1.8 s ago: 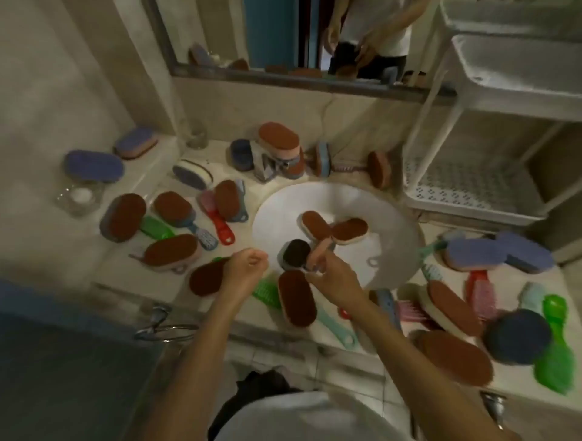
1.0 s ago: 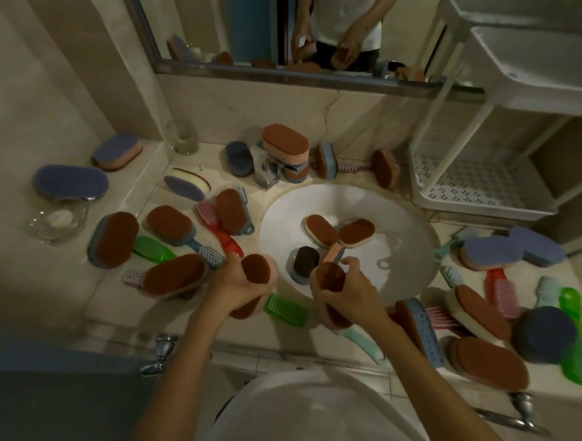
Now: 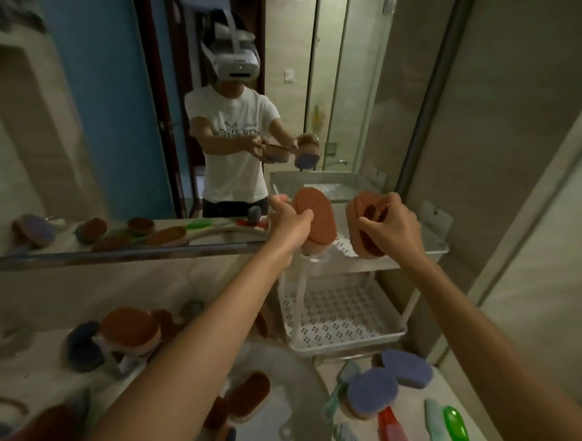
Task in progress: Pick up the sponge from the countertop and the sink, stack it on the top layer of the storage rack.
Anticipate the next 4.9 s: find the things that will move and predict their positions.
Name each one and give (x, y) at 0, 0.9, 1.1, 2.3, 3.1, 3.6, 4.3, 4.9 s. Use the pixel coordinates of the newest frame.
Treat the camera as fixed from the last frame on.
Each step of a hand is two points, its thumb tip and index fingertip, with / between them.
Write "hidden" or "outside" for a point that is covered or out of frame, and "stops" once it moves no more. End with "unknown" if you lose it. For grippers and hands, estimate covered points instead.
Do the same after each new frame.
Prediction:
pink sponge with brown top: (314, 219) (327, 222) (322, 220) (316, 218) (313, 225) stops
pink sponge with brown top: (366, 225) (361, 229) (357, 225) (338, 217) (340, 220) stops
left hand: (305, 207)/(287, 195) (332, 237)/(317, 217) (329, 232)/(308, 215) (323, 230)/(309, 208) (293, 208)/(293, 198) outside/(96, 431) outside outside
right hand: (356, 215)/(374, 205) (356, 227)/(359, 222) (350, 228)/(355, 223) (331, 221)/(331, 209) (324, 211)/(315, 207) (136, 427)/(123, 425) outside outside/(80, 423)

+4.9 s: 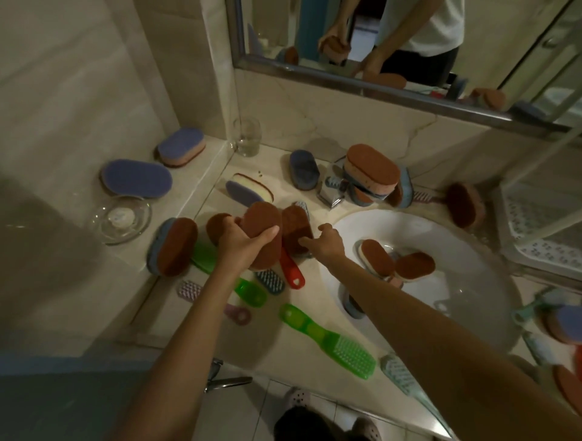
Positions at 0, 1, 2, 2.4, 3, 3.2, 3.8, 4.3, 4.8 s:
pink sponge with brown top: (261, 234) (320, 141) outside outside outside outside outside outside outside
blue sponge with brown top: (296, 228) (377, 145) outside outside outside outside outside outside outside
left hand: (278, 224)/(236, 216) (313, 139)/(288, 131) outside outside outside outside outside outside outside
right hand: (300, 237)/(316, 228) (378, 162)/(404, 145) outside outside outside outside outside outside outside

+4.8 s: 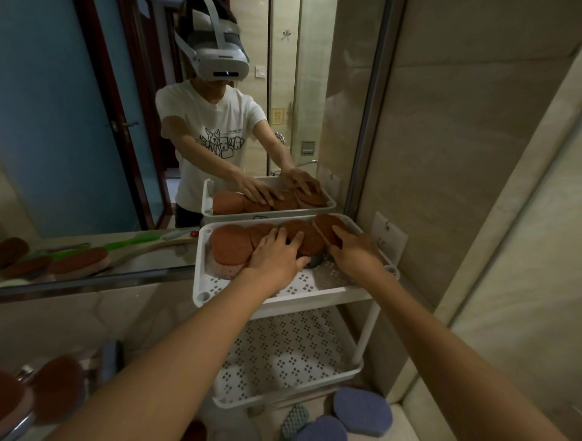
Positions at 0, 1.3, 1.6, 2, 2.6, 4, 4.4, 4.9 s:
blue sponge with brown top: outside outside outside outside outside outside (152, 263) (197, 267)
blue sponge with brown top: outside outside outside outside outside outside (220, 246) (249, 282)
left hand: (309, 253)/(300, 227) (180, 276)/(195, 271) outside outside outside outside (127, 261)/(120, 251) (173, 254)/(170, 255)
right hand: (329, 241)/(335, 220) (235, 313)/(223, 299) outside outside outside outside/(19, 287) (216, 272)/(240, 216) (274, 292)/(244, 260)

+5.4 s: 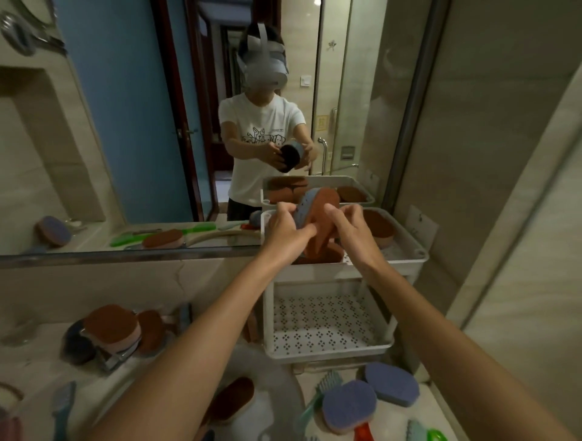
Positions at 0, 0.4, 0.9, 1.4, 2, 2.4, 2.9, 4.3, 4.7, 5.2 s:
blue sponge with brown top: (317, 216) (365, 217) (360, 249) (364, 249) (376, 249) stops
blue sponge with brown top: (323, 254) (324, 251) (318, 252) (318, 252) (308, 252) stops
light blue sponge with brown top: outside outside outside outside outside outside outside (290, 211) stops
yellow sponge with brown top: outside outside outside outside outside outside (328, 439) (325, 206) (320, 209) (321, 207)
left hand: (318, 218)/(299, 205) (332, 252)/(334, 240) (326, 258)/(326, 245) (327, 253)/(332, 239) outside outside outside (286, 184)/(288, 190) (281, 191)/(283, 204) (276, 192)/(277, 204)
right hand: (326, 205)/(333, 213) (359, 229)/(370, 193) (358, 254)/(347, 242) (357, 259)/(352, 243) outside outside outside (319, 204)/(341, 197) (313, 203)/(334, 200) (315, 196)/(335, 193)

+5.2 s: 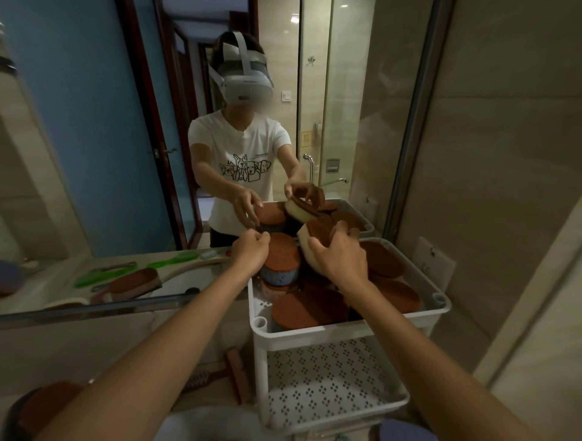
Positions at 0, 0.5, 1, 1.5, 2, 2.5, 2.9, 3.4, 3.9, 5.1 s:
yellow sponge with brown top: (316, 244) (312, 243) (311, 246) (317, 259) stops
pink sponge with brown top: outside outside outside outside outside outside outside outside outside (296, 213)
dark blue and brown sponge: outside outside outside outside outside outside outside outside outside (376, 250)
left hand: (264, 230)/(265, 243) (273, 244)/(257, 226) (275, 244)/(277, 235) (263, 235)/(263, 215) outside outside outside outside outside (297, 205)/(302, 220)
right hand: (311, 235)/(333, 228) (302, 239)/(310, 241) (305, 253)/(309, 239) (305, 253)/(305, 229) outside outside outside outside outside (386, 244)/(395, 242)

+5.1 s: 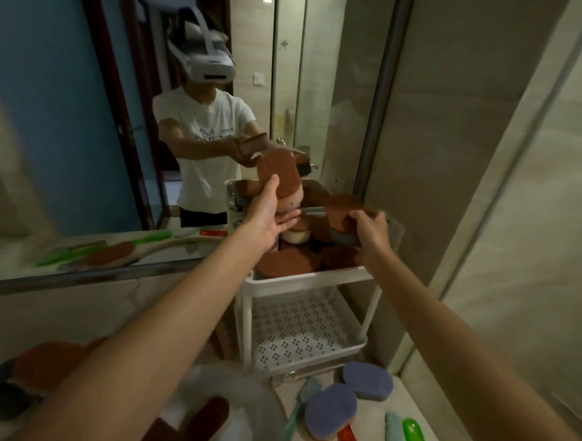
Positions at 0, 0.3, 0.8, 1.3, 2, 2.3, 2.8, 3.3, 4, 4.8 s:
pink sponge with brown top: (280, 179) (281, 181) (281, 187) (282, 188) (327, 184) (354, 192) (345, 209) (345, 210) (355, 225) (355, 225)
dark blue and brown sponge: (344, 218) (326, 209) (320, 217) (316, 217) (324, 220) stops
pink sponge with purple top: (330, 410) (330, 410) (330, 410) (330, 410) (330, 410) (330, 410) (330, 410) (330, 410) (330, 410) (318, 388)
left hand: (280, 174)/(282, 189) (279, 174)/(278, 186) (280, 182)/(277, 187) (281, 182)/(278, 189) (316, 198)/(321, 184) (315, 207)/(320, 197) (318, 222)/(318, 208) (317, 223)/(317, 208) (306, 285)/(317, 283) (297, 410)/(286, 376)
right hand: (352, 210)/(358, 209) (335, 199)/(336, 189) (325, 210)/(325, 209) (313, 212)/(312, 205) (326, 185)/(330, 178) (342, 181)/(351, 187) (341, 203)/(339, 196) (336, 213)/(336, 207) (322, 353)/(310, 344) (310, 393)/(324, 363)

